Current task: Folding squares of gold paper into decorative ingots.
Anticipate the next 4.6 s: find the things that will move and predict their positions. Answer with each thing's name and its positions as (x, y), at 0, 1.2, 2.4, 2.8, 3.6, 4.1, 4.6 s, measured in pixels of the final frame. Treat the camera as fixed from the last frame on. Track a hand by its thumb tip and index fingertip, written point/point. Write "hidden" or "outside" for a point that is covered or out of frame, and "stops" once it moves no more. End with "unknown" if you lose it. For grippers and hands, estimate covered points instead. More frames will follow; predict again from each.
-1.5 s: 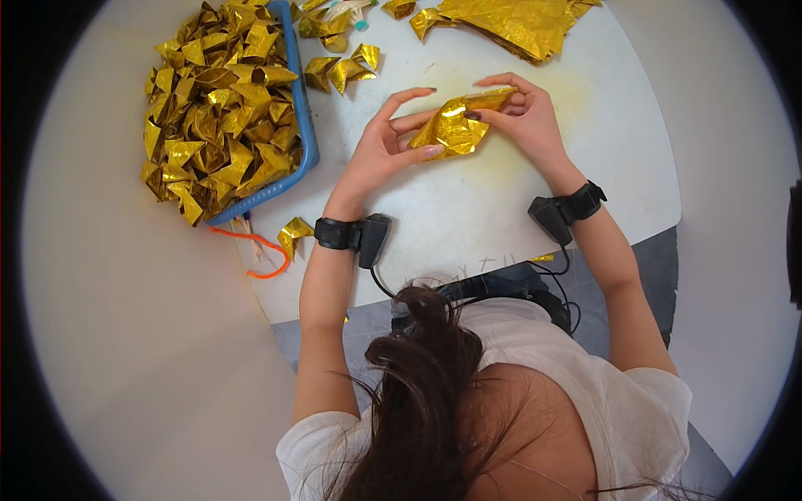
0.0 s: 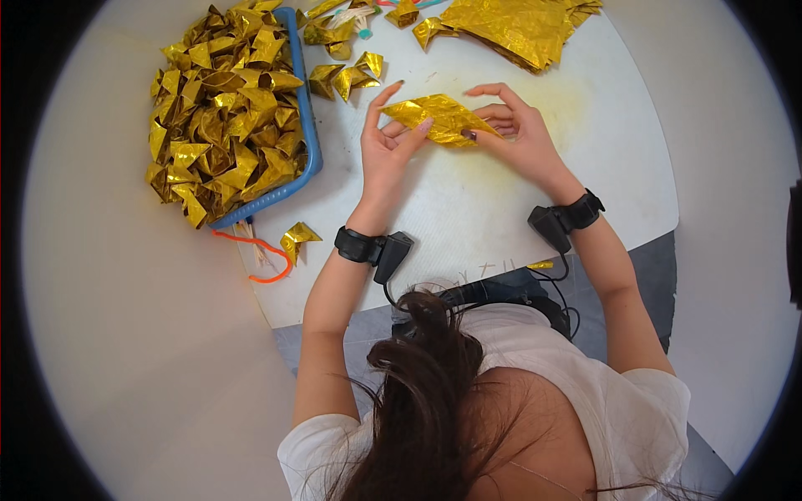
gold paper square: (441, 120) (463, 134) (457, 150) (455, 187) (449, 137) (462, 131) (451, 126)
left hand: (427, 125)/(395, 85) (460, 162)/(467, 135) (408, 150)/(455, 127) (446, 206)/(461, 183) (437, 138)/(431, 123) (458, 157)/(458, 134) (444, 133)/(437, 128)
right hand: (483, 128)/(468, 110) (481, 114)/(474, 102) (485, 153)/(468, 127) (476, 174)/(455, 155) (472, 132)/(464, 113) (476, 121)/(471, 115) (474, 121)/(469, 114)

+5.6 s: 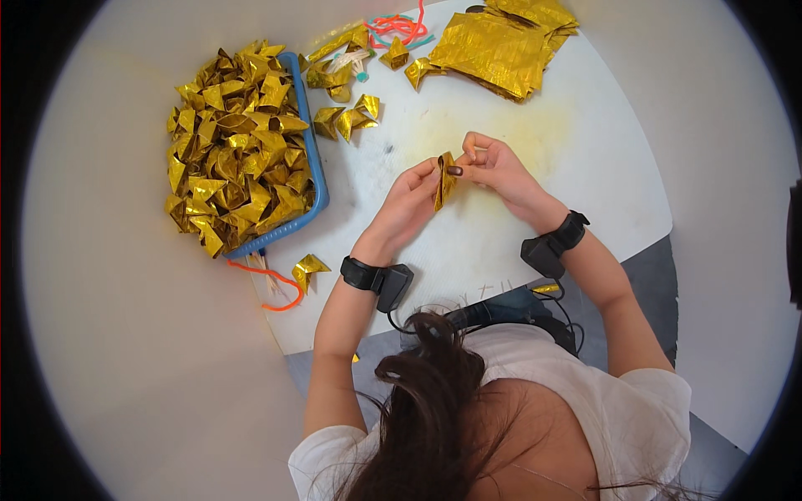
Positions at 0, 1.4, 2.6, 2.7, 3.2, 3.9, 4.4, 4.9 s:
gold paper square: (491, 51) (476, 78) (423, 134) (418, 146) (402, 151) (425, 154) (442, 145) (446, 142)
left hand: (438, 169)/(452, 164) (421, 158)/(420, 133) (414, 154)/(418, 145) (413, 154)/(416, 145) (370, 147)/(415, 118) (391, 147)/(401, 118) (413, 156)/(410, 143) (415, 159)/(413, 139)
right hand: (456, 170)/(474, 162) (510, 103)/(502, 97) (473, 162)/(463, 133) (465, 167)/(457, 133) (459, 187)/(425, 157) (472, 157)/(467, 150) (483, 131)/(486, 145) (488, 135)/(474, 115)

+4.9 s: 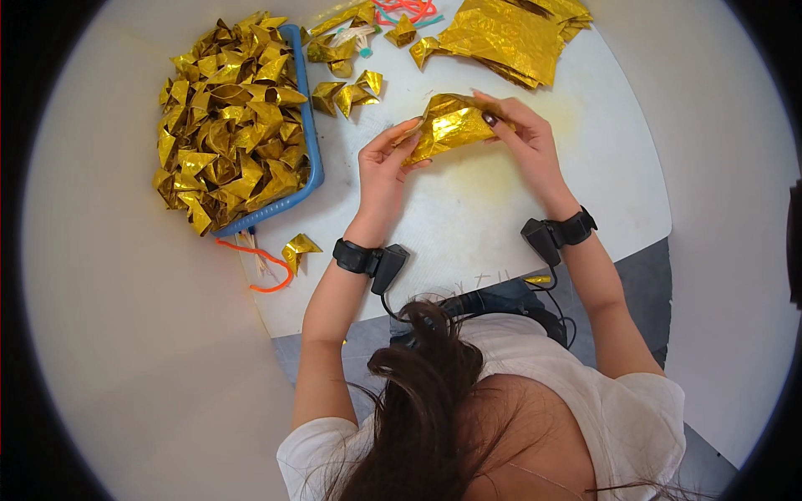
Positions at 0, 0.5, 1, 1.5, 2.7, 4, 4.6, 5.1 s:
gold paper square: (451, 124) (456, 129) (455, 143) (457, 137) (462, 141) (462, 204) (452, 155) (454, 149)
left hand: (417, 139)/(415, 119) (420, 141)/(418, 111) (433, 160)/(437, 145) (435, 155)/(433, 126) (451, 157)/(453, 137) (449, 218)/(449, 200) (434, 156)/(435, 154) (438, 154)/(430, 145)
right hand: (495, 119)/(481, 98) (495, 149)/(480, 99) (490, 141)/(478, 128) (486, 133)/(479, 107) (480, 130)/(473, 123) (474, 199)/(462, 178) (475, 146)/(467, 135) (473, 144)/(464, 135)

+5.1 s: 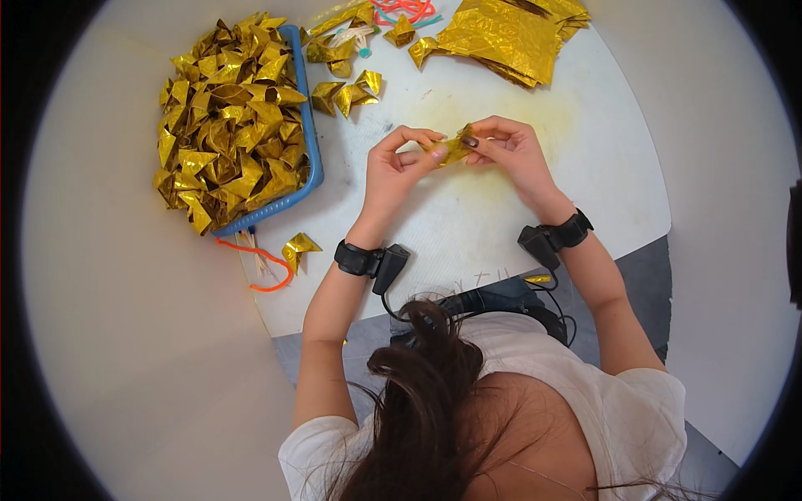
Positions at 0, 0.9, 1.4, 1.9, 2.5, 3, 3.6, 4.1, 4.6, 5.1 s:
gold paper square: (454, 148) (456, 156) (450, 155) (687, 85) hidden hidden hidden hidden hidden hidden
gold paper square: (500, 36) (500, 36) (500, 36) (500, 36) (504, 29) (470, 72) (441, 131) (440, 123) (424, 140) (449, 143)
left hand: (437, 153)/(429, 144) (443, 148)/(460, 143) (438, 158)/(457, 146) (411, 132)/(425, 115) (424, 136)/(431, 116) (414, 131)/(412, 107) (419, 135)/(416, 124) (418, 140)/(411, 120) (375, 127)/(381, 117) (429, 152)/(437, 125)
right hand: (472, 142)/(463, 134) (467, 146)/(464, 128) (471, 153)/(471, 135) (688, 114)/(688, 104) (504, 53)/(502, 31) (501, 73)/(492, 67) (476, 123)/(470, 112) (485, 118)/(474, 110) (493, 156)/(459, 134) (481, 129)/(480, 118)

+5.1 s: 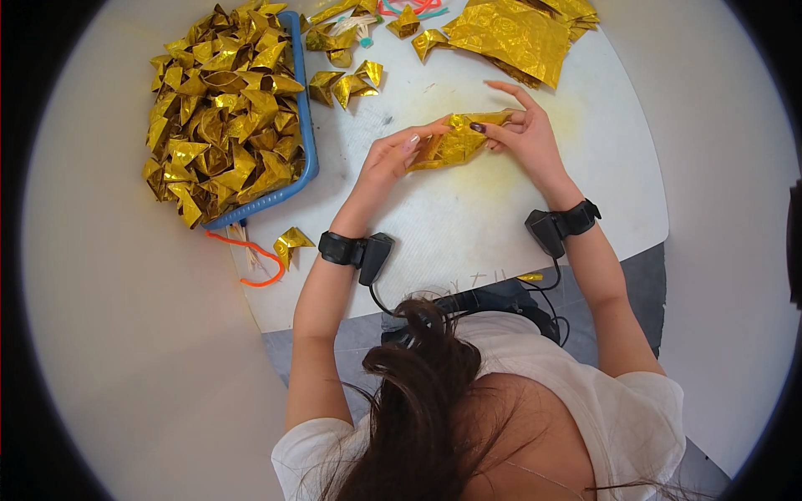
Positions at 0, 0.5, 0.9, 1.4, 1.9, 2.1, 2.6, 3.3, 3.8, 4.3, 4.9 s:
gold paper square: (451, 140) (439, 122) (443, 122) (424, 122) (447, 140) (463, 140) (431, 131) (433, 137) (428, 139) (426, 126) (456, 188)
left hand: (430, 148)/(439, 120) (401, 127)/(405, 113) (428, 140)/(416, 120) (409, 126)/(403, 105) (440, 161)/(441, 143) (456, 168)/(458, 147) (418, 134)/(419, 119) (405, 128)/(417, 121) (421, 135)/(417, 125) (399, 123)/(413, 108) (448, 197)/(455, 169)
right hand: (484, 127)/(483, 115) (482, 147)/(472, 141) (479, 137)/(472, 120) (480, 145)/(454, 131) (472, 126)/(461, 131) (475, 124)/(466, 115) (473, 138)/(460, 122) (473, 157)/(456, 144) (467, 154)/(457, 137) (472, 148)/(456, 130) (467, 176)/(461, 183)

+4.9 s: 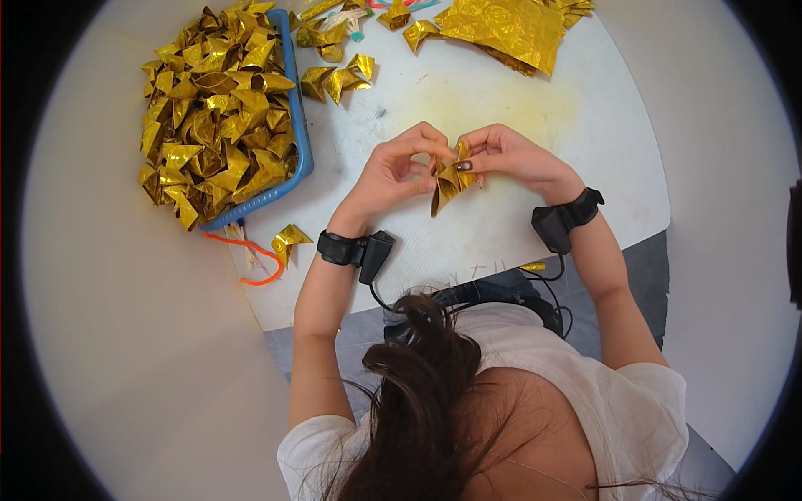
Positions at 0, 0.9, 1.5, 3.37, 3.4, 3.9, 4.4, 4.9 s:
gold paper square: (451, 179) (445, 141) (445, 126) (443, 153) (443, 153) (613, 49) hidden hidden
left hand: (444, 189)/(450, 160) (433, 153)/(424, 130) (447, 139)/(428, 131) (432, 141)/(445, 128) (432, 141)/(445, 128) (413, 118)/(424, 103) (417, 123)/(425, 105) (422, 130)/(424, 107)
right hand: (463, 167)/(457, 174) (460, 136)/(453, 134) (467, 118)/(468, 111) (457, 143)/(452, 146) (456, 144)/(451, 147) (621, 77)/(617, 70) (463, 99)/(452, 68) (524, 58)/(519, 55)

